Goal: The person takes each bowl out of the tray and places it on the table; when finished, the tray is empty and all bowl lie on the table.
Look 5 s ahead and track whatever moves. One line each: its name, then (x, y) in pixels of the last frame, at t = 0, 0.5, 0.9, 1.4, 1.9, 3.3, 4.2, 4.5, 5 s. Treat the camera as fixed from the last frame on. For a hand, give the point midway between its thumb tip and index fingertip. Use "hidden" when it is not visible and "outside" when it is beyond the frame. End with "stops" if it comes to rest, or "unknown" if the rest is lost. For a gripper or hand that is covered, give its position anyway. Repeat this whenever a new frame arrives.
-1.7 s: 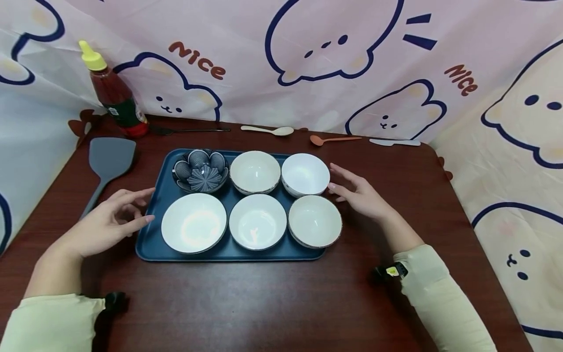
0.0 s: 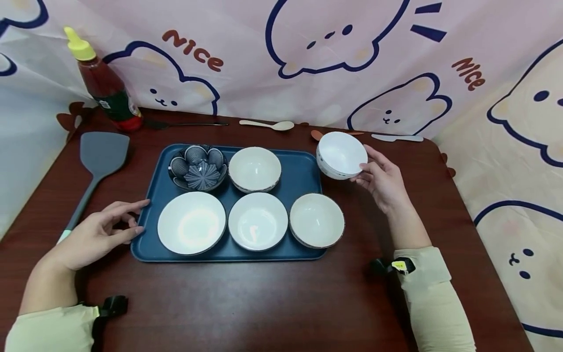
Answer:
cream floral bowl with brown rim: (317, 221) (317, 221) (317, 221) (317, 221) (317, 221) (316, 221) (318, 218) (329, 211) (360, 191)
right hand: (355, 155) (357, 159) (353, 160) (359, 161) (369, 169) (327, 209) (328, 205) (340, 198) (375, 183)

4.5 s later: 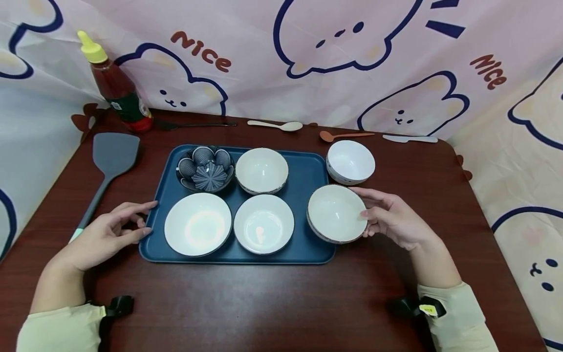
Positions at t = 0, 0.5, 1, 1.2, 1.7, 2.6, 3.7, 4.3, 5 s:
cream floral bowl with brown rim: (337, 214) (370, 194) (401, 171) (410, 164) (405, 166) (396, 167) stops
right hand: (349, 201) (386, 186) (419, 171) (427, 167) (419, 171) (410, 173) (400, 163) (342, 164) (290, 163)

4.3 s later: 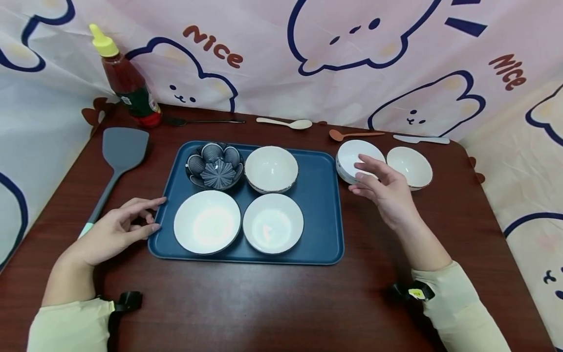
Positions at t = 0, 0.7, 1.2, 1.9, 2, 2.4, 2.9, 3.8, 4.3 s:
cream bowl with scalloped rim: (271, 169) (271, 169) (271, 169) (278, 165) (281, 163) (297, 162) (320, 182) (359, 208) (366, 208)
right hand: (353, 164) (300, 162) (286, 161) (293, 157) (296, 156) (314, 157) (336, 174) (372, 197) (377, 198)

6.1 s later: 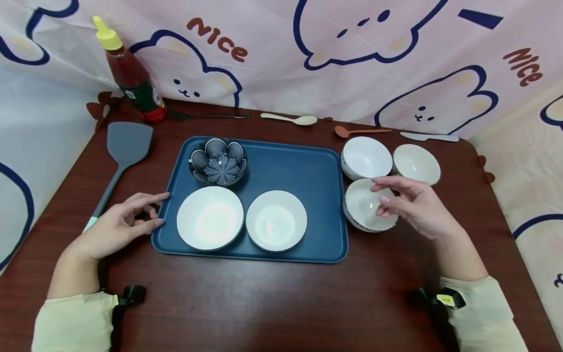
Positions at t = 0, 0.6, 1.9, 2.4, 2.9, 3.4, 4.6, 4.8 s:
white ribbed bowl with dark rim: (276, 220) (276, 220) (276, 220) (278, 219) (299, 222) (329, 225) (428, 210) (436, 207)
right hand: (373, 192) (326, 192) (283, 202) (286, 203) (309, 203) (338, 205) (439, 196) (449, 196)

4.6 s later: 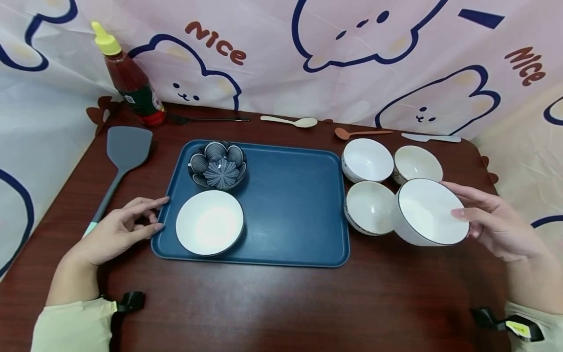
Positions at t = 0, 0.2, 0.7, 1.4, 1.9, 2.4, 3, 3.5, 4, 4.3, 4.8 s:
white ribbed bowl with dark rim: (431, 212) (439, 209) (445, 212) (432, 214) (427, 216) stops
right hand: (442, 198) (452, 197) (459, 201) (443, 204) (438, 206) (451, 206) (446, 199) (418, 199) (385, 196) (365, 192) (327, 185)

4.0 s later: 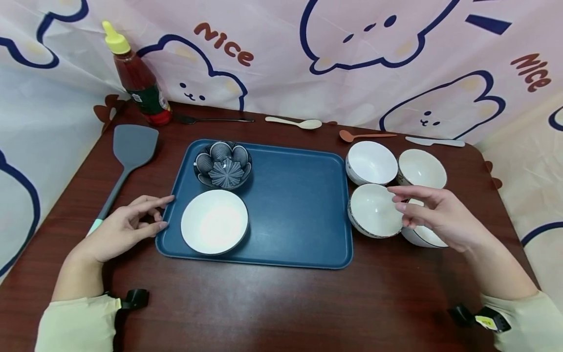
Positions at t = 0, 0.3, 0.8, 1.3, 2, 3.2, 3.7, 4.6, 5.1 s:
dark blue flower-shaped bowl: (223, 166) (223, 166) (223, 166) (223, 166) (223, 166) (229, 165) (242, 166) (273, 188) (293, 209)
right hand: (389, 199) (369, 194) (331, 187) (301, 178) (257, 170) (244, 154) (259, 154) (291, 174) (309, 193)

